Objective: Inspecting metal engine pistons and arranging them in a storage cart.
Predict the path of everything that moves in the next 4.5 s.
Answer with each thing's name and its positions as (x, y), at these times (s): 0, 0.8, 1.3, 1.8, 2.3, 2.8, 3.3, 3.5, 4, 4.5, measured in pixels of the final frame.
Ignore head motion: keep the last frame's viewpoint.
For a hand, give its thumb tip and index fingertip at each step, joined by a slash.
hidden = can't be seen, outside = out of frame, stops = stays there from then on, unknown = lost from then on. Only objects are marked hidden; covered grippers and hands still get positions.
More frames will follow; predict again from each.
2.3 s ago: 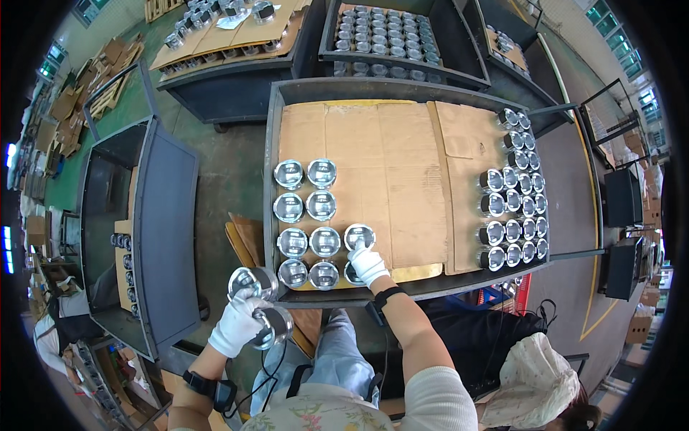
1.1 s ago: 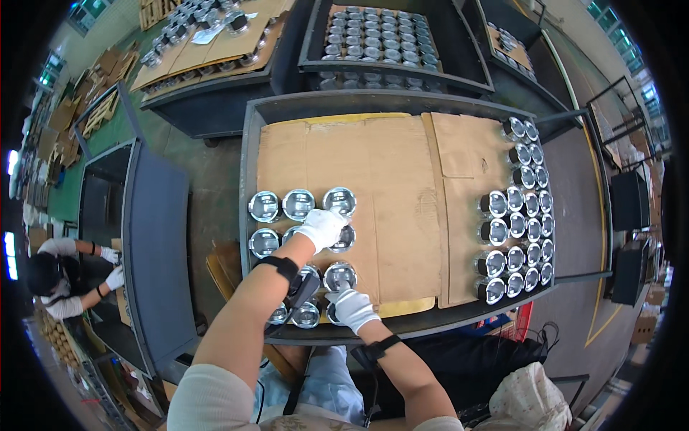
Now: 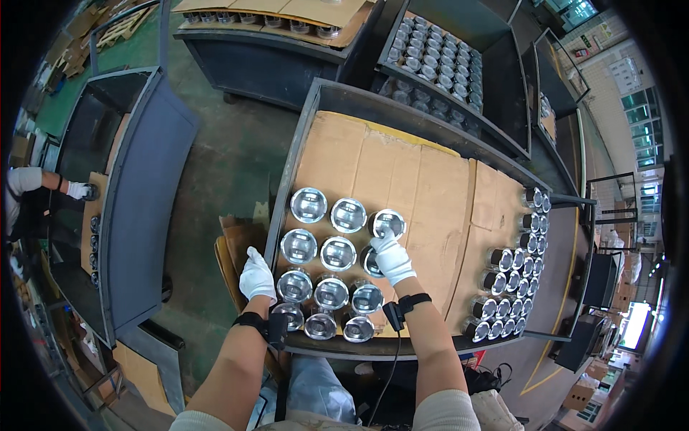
pair of metal pistons: (382, 241) (336, 138) (328, 150) (323, 147) stops
pair of metal pistons: (363, 312) (363, 312) (363, 312) (363, 312) (362, 314) (418, 200) (364, 160) stops
left hand: (255, 251)/(254, 259) (259, 258)/(265, 271) (258, 260)/(262, 266) (252, 252)/(257, 263) (250, 250)/(251, 259) (253, 256)/(253, 264) (256, 261)/(258, 263) (256, 261)/(259, 263) unknown
right hand: (377, 249)/(373, 244) (343, 145)/(334, 137) (321, 154)/(321, 150) (374, 258)/(377, 255) (348, 319)/(358, 306) (418, 211)/(411, 202) (362, 164)/(357, 160) (359, 167)/(356, 163) (326, 165)/(333, 164) (313, 177)/(322, 176)

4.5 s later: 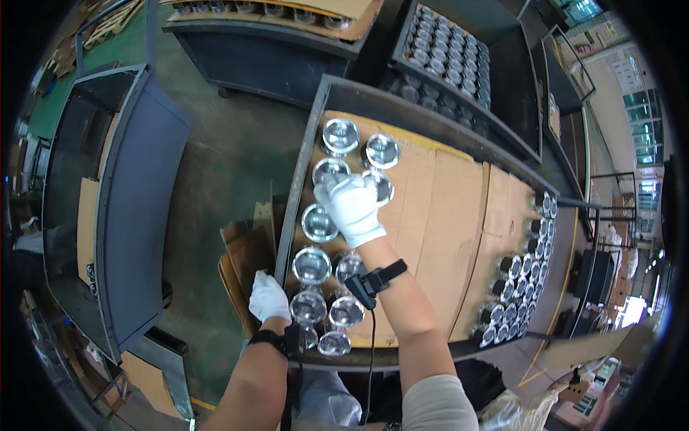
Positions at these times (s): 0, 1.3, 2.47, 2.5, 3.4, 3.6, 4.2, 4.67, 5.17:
brown cardboard sheets: (248, 256) (248, 256) (248, 256) (248, 256) (264, 306) (266, 307) (276, 350) stops
yellow-edged cardboard sheets: (230, 282) (230, 282) (214, 326) (214, 325) (209, 295) (223, 288) (261, 300) (265, 348) (265, 348)
left hand: (264, 274)/(264, 277) (303, 311)/(305, 303) (228, 328)/(218, 326) (233, 330)/(230, 327) (223, 309)/(202, 304) (240, 314)/(239, 314) (264, 310)/(267, 289) (253, 317)/(252, 310) (234, 306)/(240, 299)
right hand: (323, 187)/(333, 186) (325, 306)/(334, 296) (286, 392)/(291, 378) (279, 394)/(286, 378) (275, 375)/(286, 368) (277, 378)/(283, 373) (265, 377)/(291, 366) (256, 406)/(269, 397) (239, 424)/(243, 417)

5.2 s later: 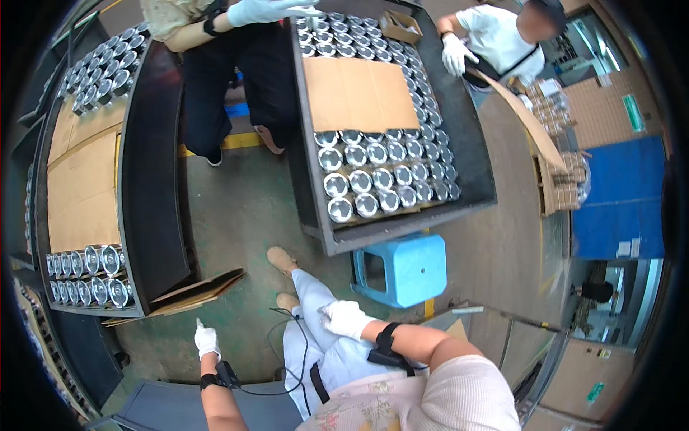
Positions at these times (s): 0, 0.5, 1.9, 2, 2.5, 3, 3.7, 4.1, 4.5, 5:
left hand: (200, 336)/(196, 330) (296, 341)/(286, 333) (372, 303)/(354, 296) (374, 300)/(353, 293) (365, 295)/(346, 291) (363, 292)/(346, 288) (364, 292)/(351, 289) (368, 294)/(358, 292) (366, 295)/(359, 293) (372, 293)/(366, 291)
right hand: (318, 325)/(312, 316) (347, 300)/(341, 292) (409, 271)/(395, 272) (416, 265)/(403, 262) (428, 231)/(424, 227) (418, 233)/(414, 230) (414, 237)/(411, 235) (415, 241)/(412, 239) (411, 242)/(409, 239) (428, 232)/(427, 229)

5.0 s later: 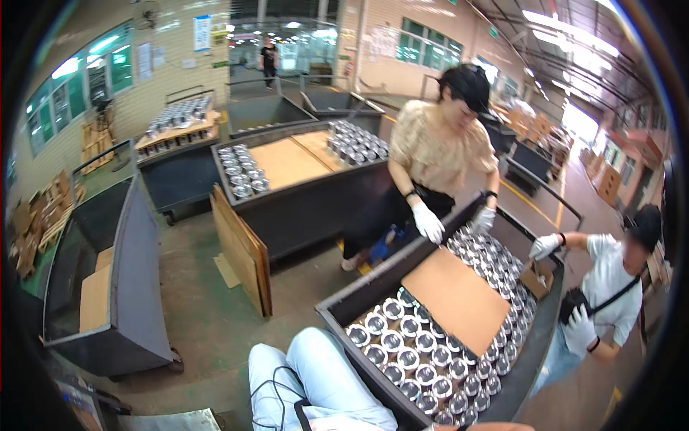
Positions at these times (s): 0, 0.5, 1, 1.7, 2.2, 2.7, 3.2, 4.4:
metal piston: (357, 336) (357, 336) (357, 336) (357, 336) (357, 336) (357, 336) (357, 334) (398, 311)
left hand: (297, 405)/(297, 403) (237, 420)/(232, 419) (281, 314)/(288, 293) (334, 371)/(335, 347) (313, 355)/(325, 327) (298, 312)/(310, 300) (335, 299)/(324, 288) (338, 296)/(333, 290)
right hand: outside (338, 408)/(329, 399) (285, 384)/(298, 381) (315, 362)/(315, 338) (311, 346)/(315, 328) (324, 380)/(325, 377) (361, 339)/(364, 340) (415, 291)/(407, 305)

